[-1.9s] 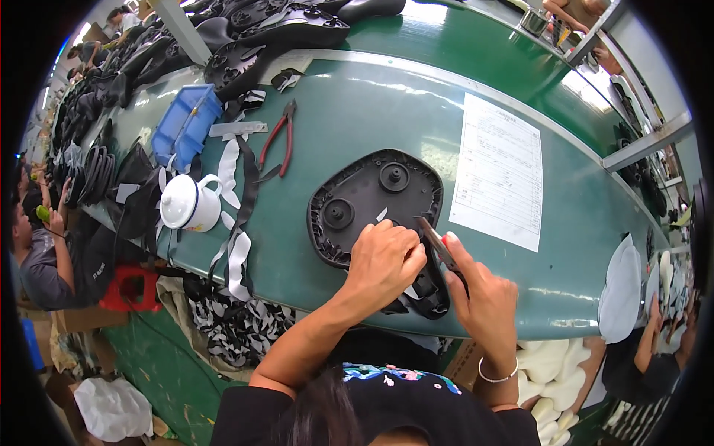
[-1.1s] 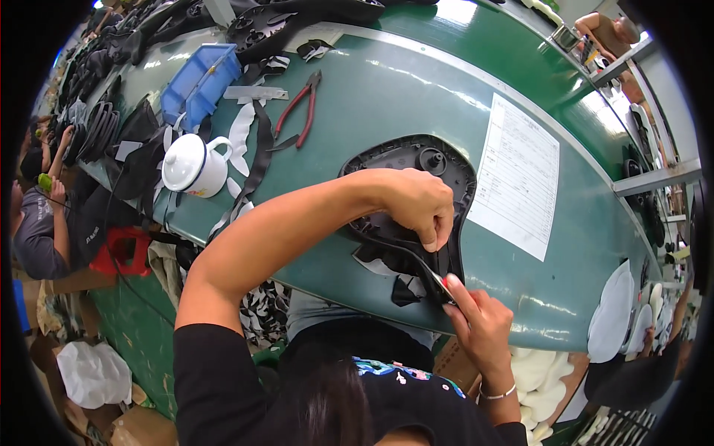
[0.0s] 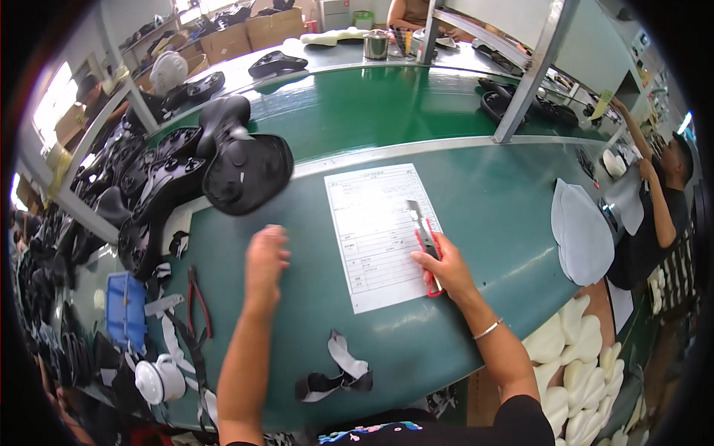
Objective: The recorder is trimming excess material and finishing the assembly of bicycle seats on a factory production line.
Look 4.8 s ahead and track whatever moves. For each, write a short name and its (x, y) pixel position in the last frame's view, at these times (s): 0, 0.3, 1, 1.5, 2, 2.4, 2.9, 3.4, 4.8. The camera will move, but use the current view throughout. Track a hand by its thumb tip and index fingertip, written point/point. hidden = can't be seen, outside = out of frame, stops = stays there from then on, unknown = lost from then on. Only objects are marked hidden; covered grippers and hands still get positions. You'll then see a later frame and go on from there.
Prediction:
red utility knife: (426, 245) (465, 147) (491, 117) (400, 247) (361, 311) (381, 379) (398, 259) (367, 355) (381, 350)
black bicycle seat: (245, 169) (253, 142) stops
black bicycle seat: (499, 106) (499, 106) (479, 94) (323, 240) (245, 350) (257, 379) (277, 397) (288, 400) (336, 386)
black and white trim strip: hidden hidden hidden hidden (342, 335) (348, 348) (384, 317) (324, 352) (109, 411)
left hand: (270, 232)/(282, 236) (378, 249)/(373, 241) (378, 256)/(369, 247) (277, 237)/(302, 228) (260, 298)/(266, 293) (245, 343)/(251, 334) (245, 381)/(211, 373) (319, 353)/(306, 361) (111, 383)/(140, 386)
right hand: (418, 248)/(423, 238) (451, 148)/(457, 142) (480, 116)/(486, 114) (394, 263)/(392, 249) (379, 323)/(340, 306) (392, 393)/(378, 361) (386, 296)/(383, 261) (381, 369)/(358, 339) (403, 359)/(371, 341)

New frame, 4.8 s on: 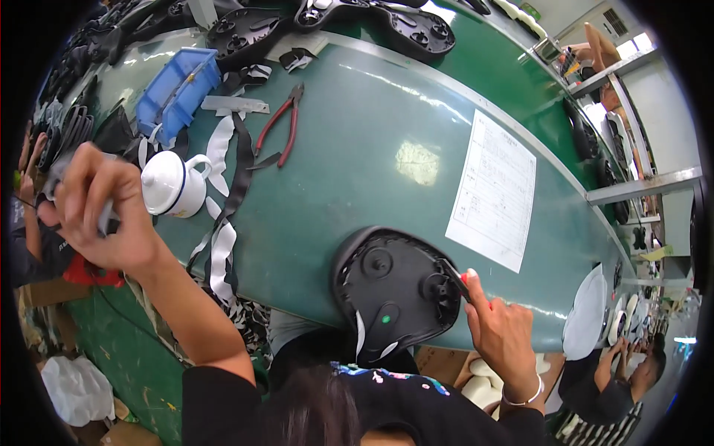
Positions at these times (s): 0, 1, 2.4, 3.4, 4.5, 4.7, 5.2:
red utility knife: (462, 285) (434, 329) (563, 135) (466, 252) (482, 225) (474, 251) (442, 274)
black bicycle seat: (393, 295) (400, 270) (336, 16) stops
black bicycle seat: (581, 134) (581, 134) (563, 108) (388, 224) (374, 260) (360, 261) (377, 258)
black and white trim strip: (89, 201) (436, 301) stops
left hand: (132, 150)/(174, 177) (401, 320)/(359, 263) (450, 173)/(450, 157) (396, 170)/(380, 168) (363, 242)/(348, 205) (412, 240)/(401, 236) (411, 200)/(392, 219)
right hand: (471, 305)/(463, 272) (432, 340)/(456, 308) (559, 129)/(562, 131) (464, 267)/(476, 235) (464, 249)/(476, 220) (462, 273)/(481, 233) (443, 301)/(453, 266)

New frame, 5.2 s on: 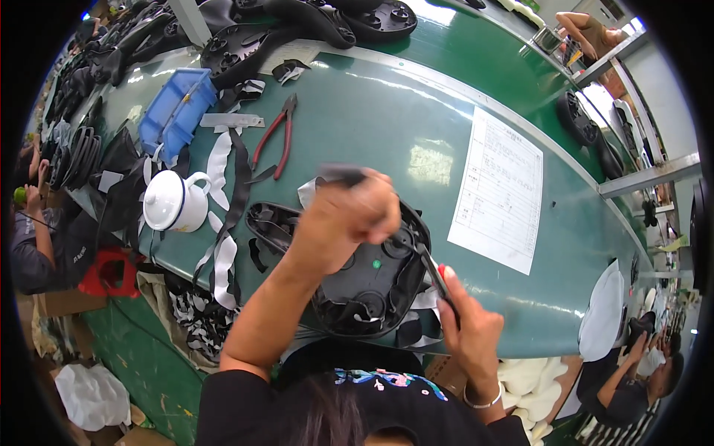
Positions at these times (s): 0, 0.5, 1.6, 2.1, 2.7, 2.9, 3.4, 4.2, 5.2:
red utility knife: (438, 279) (441, 259) (404, 235) (424, 258) (422, 273) (419, 322) (519, 267) (524, 81) (444, 265)
black bicycle seat: (357, 268) (364, 242) (353, 281) (354, 301) (351, 299) (355, 294) (358, 197) outside outside
black bicycle seat: (577, 118) (577, 118) (577, 118) (577, 118) (577, 118) (577, 118) (577, 118) (521, 66) (361, 228)
left hand: (387, 206)/(371, 227) (353, 132)/(377, 163) (385, 360)/(354, 344) (376, 255)/(358, 244) (365, 235)/(355, 231) (275, 157)/(282, 170) (300, 164)/(304, 163) (421, 163)/(415, 166) (363, 161)/(353, 163)
right hand: (441, 307)/(450, 271) (457, 279)/(456, 243) (422, 254)/(386, 229) (450, 288)/(429, 250) (439, 308)/(431, 266) (424, 342)/(437, 304) (493, 278)/(501, 261) (509, 78)/(513, 79) (443, 292)/(442, 256)

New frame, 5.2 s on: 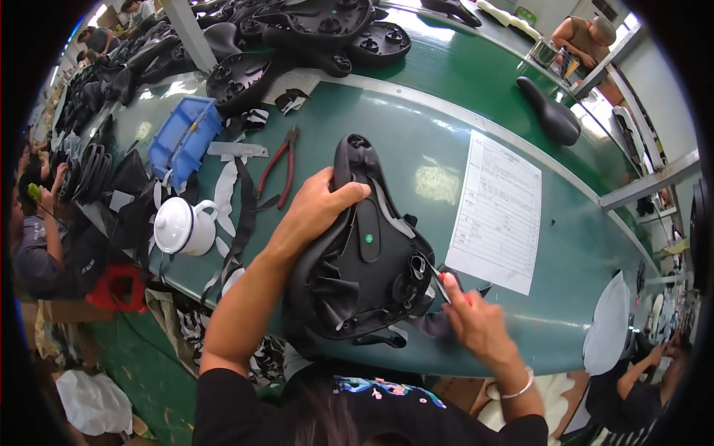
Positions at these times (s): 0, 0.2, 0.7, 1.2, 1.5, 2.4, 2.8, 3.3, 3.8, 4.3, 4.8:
red utility knife: (443, 287) (427, 325) (432, 223) (464, 271) (433, 279) (465, 305) (466, 253) (442, 291) (468, 268) (477, 318) (467, 351)
black bicycle seat: (359, 254) (348, 277) (342, 290) (348, 294) (350, 286) (364, 289) (368, 287) (364, 304) (388, 294) (402, 319) (397, 328)
black and white trim scrap: hidden (419, 270) (412, 243) (395, 260) (370, 220) (305, 200) stops
long black and white trim strip: hidden hidden hidden hidden hidden hidden hidden hidden (397, 341) (418, 368) (418, 368)
left hand: (362, 190)/(354, 191) (330, 212)/(325, 211) (301, 250)/(282, 230) (402, 252)/(393, 245) (376, 197)/(376, 219) (366, 233)/(346, 236) (368, 235)/(355, 224) (413, 263)/(418, 259) (317, 234)/(340, 247) (295, 221)/(300, 195) (400, 274)/(400, 267)
right hand: (443, 313)/(440, 278) (422, 348)/(437, 313) (422, 250)/(436, 209) (446, 295)/(466, 253) (436, 308)/(440, 272) (451, 320)/(478, 283) (434, 278)/(447, 247) (440, 315)/(451, 276) (475, 285)/(463, 254) (485, 338)/(478, 302) (473, 375)/(477, 341)

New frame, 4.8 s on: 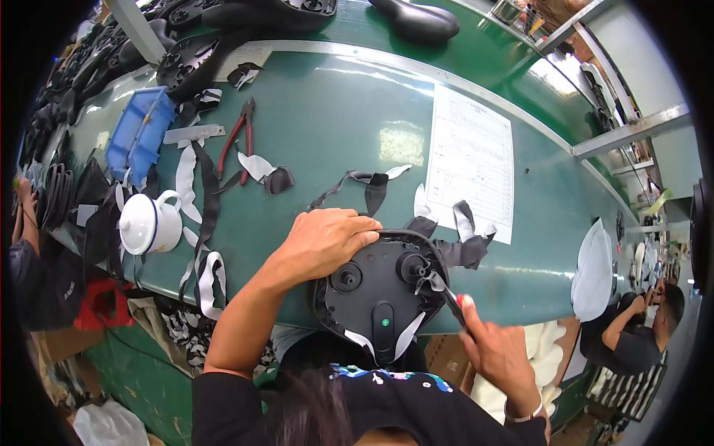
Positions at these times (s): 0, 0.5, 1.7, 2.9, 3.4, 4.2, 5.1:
red utility knife: (455, 307) (428, 178) (428, 325) (394, 16) (420, 273) (412, 290) (402, 245)
black bicycle seat: (379, 292) (335, 259) outside outside outside outside hidden
black bicycle seat: (419, 19) (419, 19) (419, 19) (349, 17) (363, 195) (319, 257) (315, 270)
long black and white trim strip: (408, 332) (389, 231) (132, 163) (261, 150) stops
left hand: (374, 236)/(373, 229) (305, 219)/(302, 204) (189, 158)/(201, 165) (390, 143)/(391, 145) (335, 142)/(333, 142) (299, 203)/(294, 193) (379, 252)/(354, 257)
right hand: (465, 331)/(464, 296) (411, 214)/(419, 174) (437, 340)/(442, 309) (376, 22)/(384, 19) (413, 279)/(411, 249) (410, 311)/(421, 271) (423, 271)/(408, 233)

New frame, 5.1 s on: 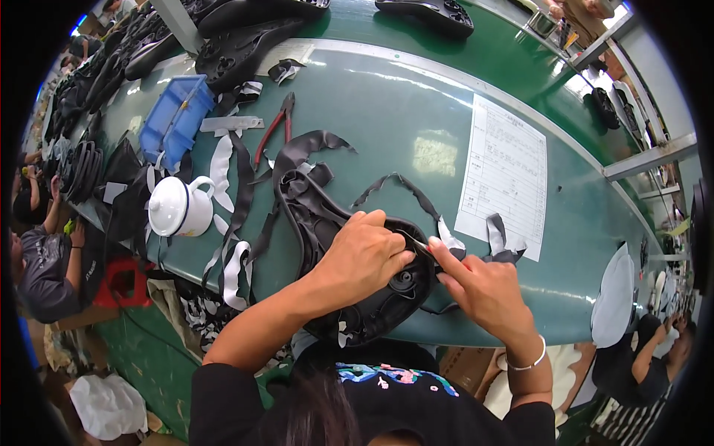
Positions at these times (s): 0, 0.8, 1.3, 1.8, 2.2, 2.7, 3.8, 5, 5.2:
red utility knife: (433, 252) (434, 258) (462, 270) (438, 292) (427, 259) (425, 265) (448, 207) (445, 322) (450, 321)
black bicycle seat: (351, 268) (344, 280) (341, 281) (353, 281) (353, 242) (350, 235) (356, 219) (370, 298) (366, 293)
long black trim strip: hidden hidden hidden (414, 245) (379, 193) (359, 197) (362, 177) (296, 244) (248, 170)
left hand: (409, 258)/(384, 260) (400, 253)/(384, 255) (408, 263)/(393, 259) (403, 242)/(405, 242) (342, 129)/(345, 144) (322, 138)/(327, 144) (284, 138)/(334, 146) (129, 213)/(171, 209) (242, 153)/(237, 138)
right hand: (451, 281)/(440, 241) (426, 283)/(451, 231) (448, 295)/(468, 251) (442, 321)/(443, 285) (434, 283)/(435, 246) (435, 290)/(438, 251) (464, 232)/(448, 202) (438, 348)/(452, 312) (446, 346)/(457, 306)

